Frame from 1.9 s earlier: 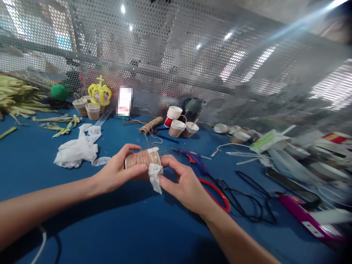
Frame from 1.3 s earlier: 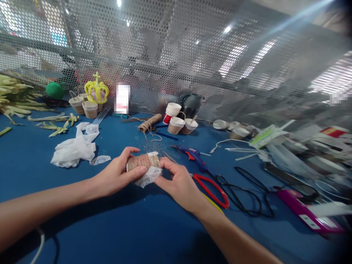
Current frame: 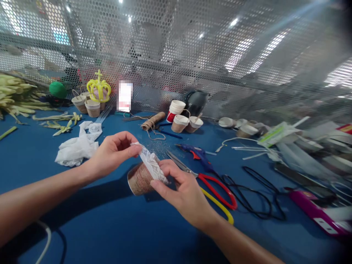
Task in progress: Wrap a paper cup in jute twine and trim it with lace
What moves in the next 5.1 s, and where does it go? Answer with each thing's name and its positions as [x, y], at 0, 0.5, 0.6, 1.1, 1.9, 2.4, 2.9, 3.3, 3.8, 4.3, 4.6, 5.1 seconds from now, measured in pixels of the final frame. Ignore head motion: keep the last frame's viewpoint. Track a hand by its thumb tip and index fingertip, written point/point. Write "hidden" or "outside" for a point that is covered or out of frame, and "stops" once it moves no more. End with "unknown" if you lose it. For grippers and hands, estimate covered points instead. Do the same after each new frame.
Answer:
twine-wrapped paper cup: [143, 178] [140, 182] [139, 183] [137, 187] [144, 164] [145, 168] [145, 171] [145, 169] [148, 171] [142, 157] [141, 151] [140, 147]
white lace strip: [152, 165] [151, 169] [150, 170] [151, 176] [154, 161] [156, 165] [156, 169] [157, 167] [160, 171] [153, 156] [155, 153] [148, 154]
left hand: [142, 147]/[136, 147] [144, 150]/[138, 152] [144, 151]/[139, 153] [147, 158]/[141, 158] [150, 177]/[145, 162] [148, 184]/[144, 159] [147, 187]/[147, 161] [147, 185]/[147, 159] [141, 181]/[151, 158] [144, 171]/[140, 145] [143, 164]/[140, 138] [136, 140]/[143, 139]
right hand: [153, 180]/[158, 184] [151, 186]/[156, 190] [151, 187]/[157, 192] [150, 192]/[158, 197] [179, 159]/[170, 164] [164, 169]/[156, 171] [163, 171]/[155, 171] [165, 171]/[157, 171] [162, 167]/[161, 162] [182, 152]/[182, 157] [205, 155]/[203, 156] [208, 194]/[199, 172]

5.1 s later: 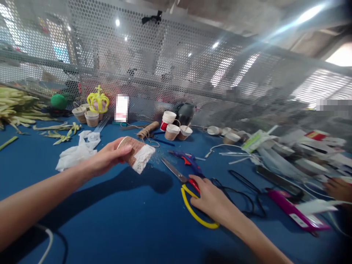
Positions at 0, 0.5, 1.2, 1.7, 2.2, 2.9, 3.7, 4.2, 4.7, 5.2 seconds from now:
twine-wrapped paper cup: [136, 153] [133, 154] [129, 147] [132, 151] [132, 151] [133, 152] [133, 152] [134, 153] [134, 153] [131, 148]
white lace strip: [143, 158] [134, 154] [135, 151] [139, 157] [139, 157] [140, 157] [140, 158] [141, 159] [141, 159] [138, 151]
red and yellow scissors: [187, 183] [201, 174] [176, 172] stops
left hand: [133, 146]/[139, 145] [126, 138]/[136, 142] [125, 139]/[127, 134] [130, 144]/[130, 136] [130, 144]/[130, 137] [131, 145]/[131, 140] [132, 148]/[131, 138] [132, 148]/[132, 139] [132, 148]/[130, 139] [128, 142]/[126, 140]
right hand: [197, 195]/[189, 175] [192, 186]/[187, 165] [168, 178]/[174, 162] [165, 181]/[172, 163] [167, 179]/[173, 163] [167, 181]/[171, 168] [164, 184]/[171, 168] [168, 179]/[173, 165] [168, 181]/[173, 168] [167, 189]/[170, 170]

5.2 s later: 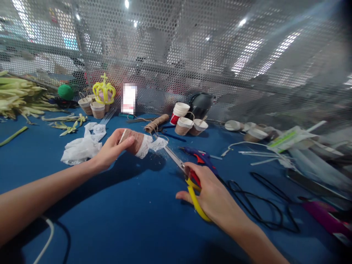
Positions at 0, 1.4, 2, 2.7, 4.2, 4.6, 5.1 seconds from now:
twine-wrapped paper cup: [136, 143] [150, 163] [150, 163] [145, 184] [136, 147] [137, 148] [138, 151]
white lace strip: [145, 147] [164, 164] [163, 159] [153, 169] [136, 147] [136, 149] [137, 154]
red and yellow scissors: [188, 175] [178, 191] stops
small white lace scrap: [159, 144] [141, 183] [141, 183] hidden [140, 178] [138, 165] [124, 120]
left hand: [133, 136]/[132, 134] [150, 173]/[147, 145] [153, 171]/[148, 149] [155, 175]/[156, 166] [141, 153]/[135, 139] [141, 155]/[135, 141] [143, 161]/[138, 142]
right hand: [177, 190]/[181, 170] [162, 158]/[160, 162] [161, 163]/[163, 169] [155, 177]/[158, 182] [140, 175]/[144, 172] [141, 160]/[143, 164] [133, 117]/[131, 116]

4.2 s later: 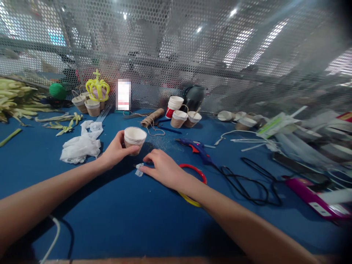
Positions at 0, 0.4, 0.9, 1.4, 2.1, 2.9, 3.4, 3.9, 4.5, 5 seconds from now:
twine-wrapped paper cup: [134, 142] [135, 142] [136, 145] [136, 143] [147, 159] [147, 159] [145, 158] [150, 142] [144, 166] [141, 170]
white lace strip: [134, 141] [134, 143] [135, 148] [136, 138] [145, 156] [153, 153] [154, 153] [147, 144] [141, 169] [143, 170]
blue hot glue gun: [197, 147] [197, 147] [197, 147] [197, 147] [197, 147] [197, 147] [197, 147] [195, 151] [193, 156] [188, 162]
small white lace scrap: [140, 170] [137, 158] [120, 116] [113, 140] stops
left hand: [139, 147]/[132, 134] [139, 148]/[132, 136] [142, 154]/[135, 137] [143, 148]/[140, 135] [156, 178]/[153, 148] [153, 177]/[148, 140] [150, 175]/[150, 146] [150, 161]/[150, 133] [139, 182]/[146, 154] [137, 175]/[149, 157]
right hand: [140, 168]/[143, 164] [140, 152]/[142, 156] [129, 113]/[127, 111] [146, 134]/[143, 129] [148, 165]/[154, 163] [150, 160]/[159, 167] [155, 156]/[162, 157] unknown

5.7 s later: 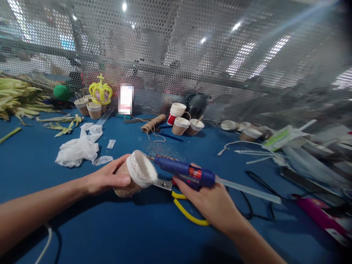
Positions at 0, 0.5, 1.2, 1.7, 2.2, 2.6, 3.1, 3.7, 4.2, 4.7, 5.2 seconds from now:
twine-wrapped paper cup: [135, 175] [133, 171] [131, 166] [129, 162] [131, 165] [131, 169] [129, 170] [129, 171] [128, 169] [126, 166] [126, 166]
white lace strip: [136, 174] [135, 170] [131, 164] [131, 161] [131, 163] [131, 168] [127, 170] [126, 172] [130, 169] [123, 167] [126, 166]
blue hot glue gun: [186, 172] [188, 172] [189, 173] [191, 173] [189, 163] [182, 162] [177, 164] [175, 164] [181, 169] [178, 163] [180, 166]
left hand: [130, 180]/[144, 164] [129, 177]/[141, 159] [127, 172]/[137, 155] [127, 170]/[135, 152] [123, 164]/[140, 157] [118, 158]/[143, 165] [117, 149]/[143, 165] [117, 149]/[143, 169] [123, 151]/[138, 165] [112, 144]/[137, 164] [115, 147]/[137, 166]
right hand: [181, 179]/[169, 178] [181, 182]/[171, 178] [184, 183]/[172, 179] [186, 182]/[173, 179] [177, 170]/[174, 179] [175, 167]/[173, 179] [171, 172]/[170, 184] [169, 171]/[167, 185] [168, 176]/[171, 186] [169, 171]/[168, 183] [168, 174]/[166, 186]

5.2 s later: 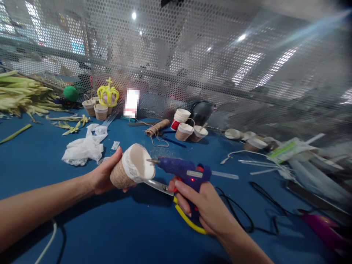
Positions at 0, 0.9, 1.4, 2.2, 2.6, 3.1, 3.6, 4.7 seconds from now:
twine-wrapped paper cup: [131, 168] [138, 167] [138, 167] [137, 166] [137, 168] [138, 174] [137, 166] [137, 169]
white lace strip: [131, 168] [134, 170] [133, 172] [135, 170] [136, 170] [138, 176] [134, 169] [139, 171]
blue hot glue gun: [185, 172] [198, 167] [178, 169] [187, 172] [189, 174] [190, 173] [191, 165] [191, 172]
left hand: [122, 148]/[142, 169] [125, 156]/[142, 156] [124, 154]/[143, 156] [126, 154]/[143, 153] [129, 157]/[144, 155] [132, 160]/[144, 160] [125, 157]/[142, 159] [130, 160]/[145, 162]
right hand: [172, 179]/[169, 191] [183, 174]/[179, 182] [176, 175]/[174, 183] [173, 177]/[171, 191] [174, 179]/[174, 191] [176, 180]/[177, 192] [183, 171]/[180, 184] [176, 180]/[178, 194]

